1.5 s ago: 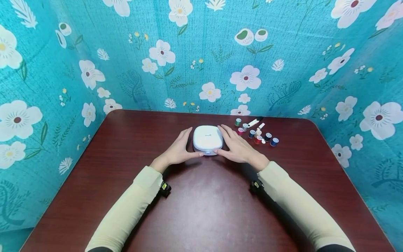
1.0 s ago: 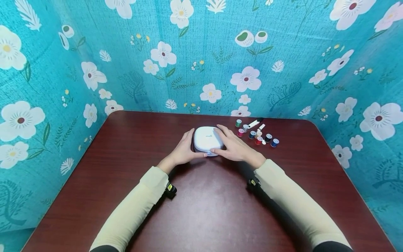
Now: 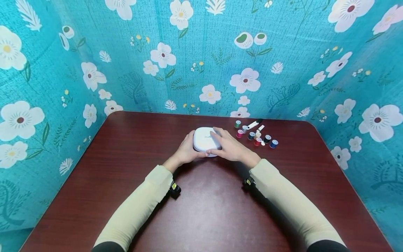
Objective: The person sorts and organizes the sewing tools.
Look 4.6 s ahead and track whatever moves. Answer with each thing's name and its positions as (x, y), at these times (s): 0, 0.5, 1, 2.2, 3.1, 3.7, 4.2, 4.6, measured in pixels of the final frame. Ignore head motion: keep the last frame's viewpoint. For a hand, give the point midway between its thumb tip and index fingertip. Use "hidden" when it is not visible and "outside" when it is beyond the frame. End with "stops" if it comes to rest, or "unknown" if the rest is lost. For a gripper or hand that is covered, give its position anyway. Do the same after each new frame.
right hand: (213, 142) (213, 142) (213, 142) (213, 139) (214, 134) (214, 129) (216, 125) (216, 122)

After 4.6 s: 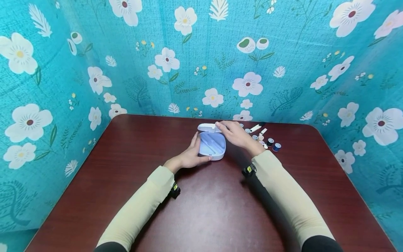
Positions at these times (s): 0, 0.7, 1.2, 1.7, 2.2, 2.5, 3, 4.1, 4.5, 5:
right hand: (219, 125) (221, 123) (223, 118) (225, 117) (228, 117) (228, 117) (229, 117) (228, 119) (228, 120) (229, 124)

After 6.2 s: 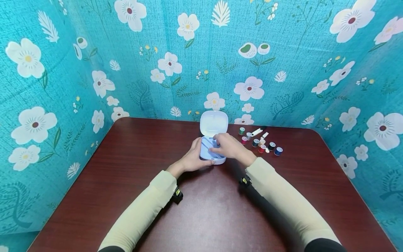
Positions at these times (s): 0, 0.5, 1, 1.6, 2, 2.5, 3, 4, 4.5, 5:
light blue divider tray: (213, 148) (213, 148) (213, 148) (213, 147) (215, 147) (219, 147) (222, 146) (225, 152) (224, 156) (223, 162)
right hand: (215, 147) (213, 146) (213, 146) (214, 145) (219, 144) (222, 144) (225, 142) (226, 147) (226, 151) (224, 157)

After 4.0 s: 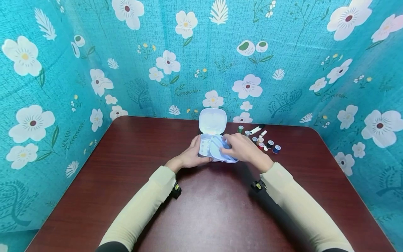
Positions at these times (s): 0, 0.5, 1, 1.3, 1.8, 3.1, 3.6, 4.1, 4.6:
light blue divider tray: (223, 150) (222, 154) (221, 159) (220, 163) (219, 168) (216, 182) (215, 185) stops
right hand: (225, 145) (224, 149) (222, 154) (221, 160) (220, 164) (216, 180) stops

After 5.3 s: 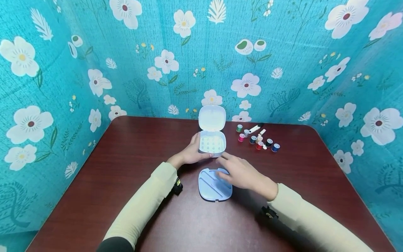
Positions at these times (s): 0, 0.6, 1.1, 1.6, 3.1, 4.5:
right hand: (219, 170) (232, 158) (240, 154) (249, 150) (263, 148) (267, 144)

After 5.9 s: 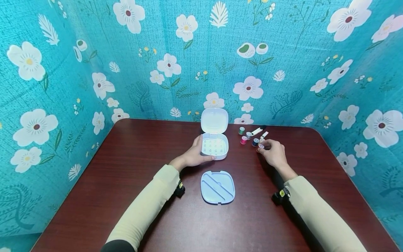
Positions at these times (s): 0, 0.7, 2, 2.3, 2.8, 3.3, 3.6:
red thread spool: (259, 148) (257, 148) (247, 145) (243, 144) (238, 143) (233, 143) (231, 143)
right hand: (263, 146) (261, 146) (251, 143) (247, 142) (241, 141) (237, 141) (234, 141)

